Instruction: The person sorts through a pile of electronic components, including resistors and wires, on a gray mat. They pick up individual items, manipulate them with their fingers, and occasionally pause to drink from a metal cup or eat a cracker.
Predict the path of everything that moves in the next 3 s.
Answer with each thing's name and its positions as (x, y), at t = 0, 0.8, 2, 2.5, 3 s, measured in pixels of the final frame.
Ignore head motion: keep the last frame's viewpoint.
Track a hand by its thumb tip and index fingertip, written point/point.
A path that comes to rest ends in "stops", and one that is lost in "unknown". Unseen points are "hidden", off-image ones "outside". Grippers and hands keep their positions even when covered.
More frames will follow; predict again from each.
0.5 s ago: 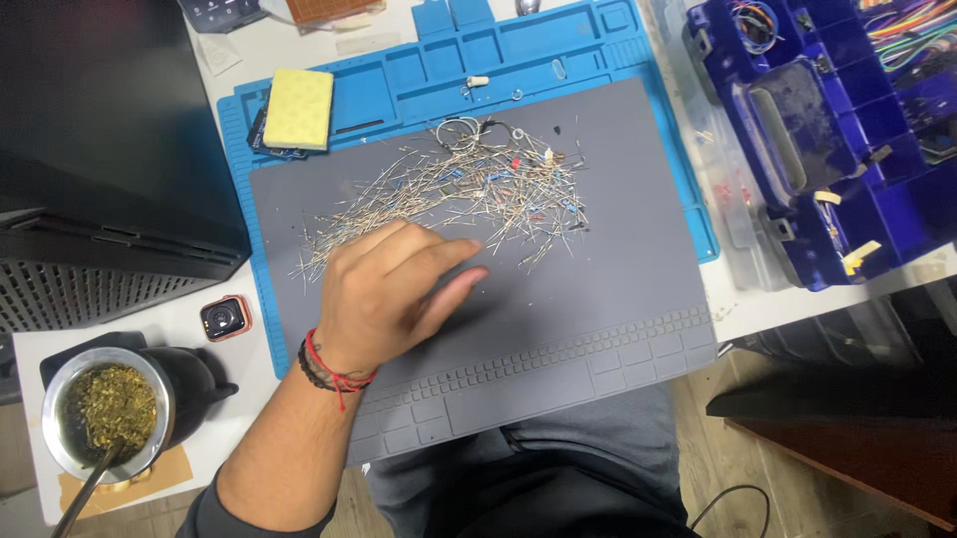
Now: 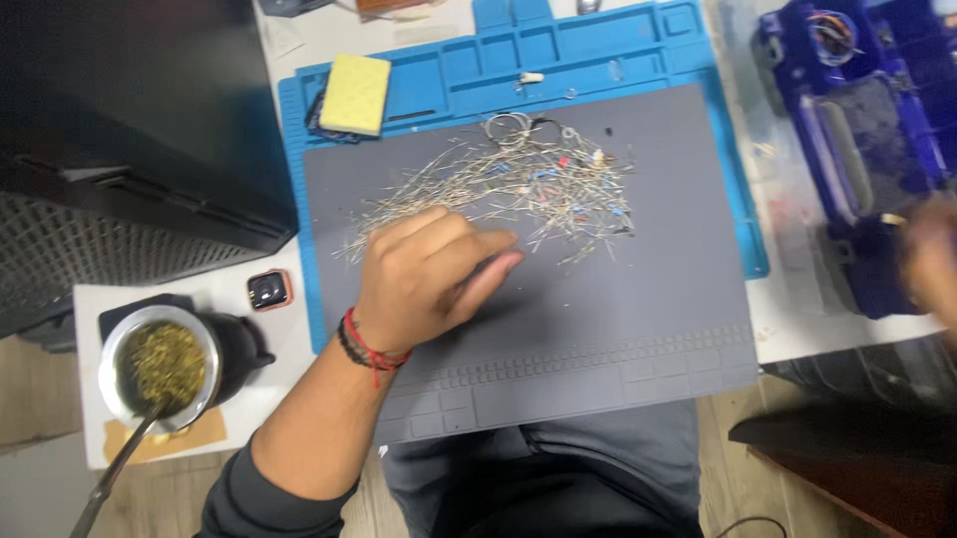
small resistor with wire leads: (579, 254) (530, 230) (525, 229) (524, 231) (521, 236)
left hand: (511, 251)/(507, 244) (486, 221)/(467, 231) (507, 224)/(512, 227) (522, 239)/(514, 233) (507, 229)/(514, 234)
right hand: (880, 252)/(854, 255) (544, 233)/(552, 238) (545, 230)/(547, 226) (546, 236)/(554, 230) (545, 239)/(549, 236)

